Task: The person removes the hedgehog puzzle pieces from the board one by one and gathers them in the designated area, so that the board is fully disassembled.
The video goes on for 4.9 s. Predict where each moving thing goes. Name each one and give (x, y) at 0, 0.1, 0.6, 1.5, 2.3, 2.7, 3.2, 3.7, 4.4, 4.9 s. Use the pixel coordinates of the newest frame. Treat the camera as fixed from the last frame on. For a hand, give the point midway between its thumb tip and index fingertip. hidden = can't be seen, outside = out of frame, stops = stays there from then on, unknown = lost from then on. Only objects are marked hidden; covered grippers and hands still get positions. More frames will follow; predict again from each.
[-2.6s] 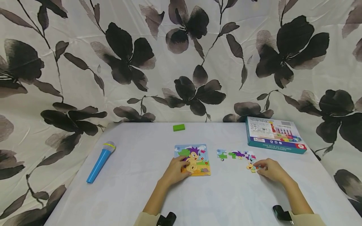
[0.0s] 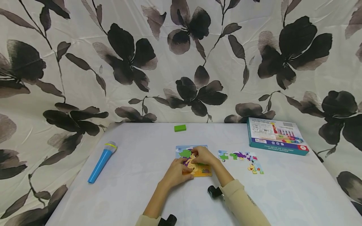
hedgehog torso puzzle piece: (192, 161) (192, 161) (192, 160) (193, 159) (216, 160) (239, 165) (241, 170) stops
right hand: (186, 156) (186, 156) (186, 157) (186, 153) (210, 150) (232, 155) (234, 162) (232, 162) (230, 170) (231, 171)

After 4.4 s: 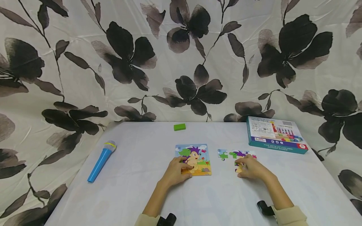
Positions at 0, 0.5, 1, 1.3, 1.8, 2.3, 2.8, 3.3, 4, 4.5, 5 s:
right hand: (230, 169) (231, 170) (230, 168) (227, 159) (198, 154) (178, 152) (176, 157) stops

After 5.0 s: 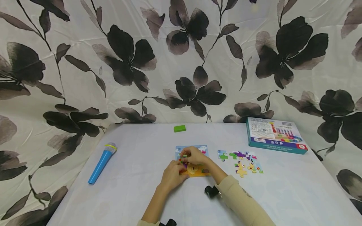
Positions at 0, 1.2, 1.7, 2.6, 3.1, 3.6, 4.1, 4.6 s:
puzzle piece with purple spikes and tree trunk: (183, 161) (208, 158) (224, 162) (223, 166) stops
right hand: (176, 158) (199, 152) (215, 158) (215, 165) (215, 166) (215, 165) (214, 163) (219, 169)

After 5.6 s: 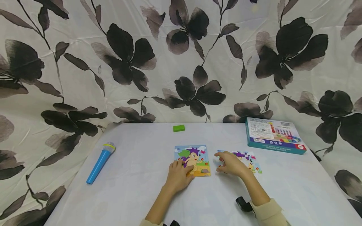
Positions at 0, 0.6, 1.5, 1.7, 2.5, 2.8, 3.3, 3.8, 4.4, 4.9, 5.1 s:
corner puzzle piece with rock and grass: (204, 169) (204, 169) (203, 169) (203, 169) (203, 168) (203, 168) (205, 166) (235, 167) (259, 173) (263, 181) (263, 182)
right hand: (210, 162) (196, 165) (194, 165) (195, 165) (195, 164) (196, 162) (201, 158) (227, 157) (251, 165) (254, 172) (254, 174)

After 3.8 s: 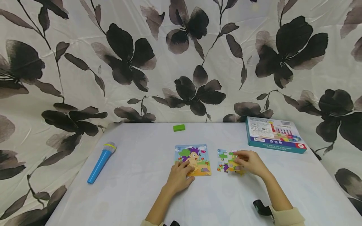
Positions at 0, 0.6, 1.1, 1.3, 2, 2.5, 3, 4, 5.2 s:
corner puzzle piece with rock and grass: (235, 166) (259, 173) (264, 180) (263, 182) (258, 182) (252, 182) stops
right hand: (227, 157) (251, 164) (255, 172) (254, 173) (248, 174) (243, 174) (242, 177) (242, 181) (193, 161)

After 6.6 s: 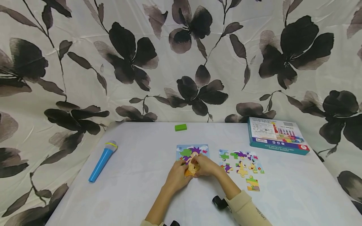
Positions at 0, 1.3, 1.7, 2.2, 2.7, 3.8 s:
hedgehog feet puzzle piece: (193, 169) (193, 168) (198, 167) (218, 171) (228, 177) (228, 180)
right hand: (187, 169) (188, 165) (195, 164) (212, 168) (220, 173) (221, 178)

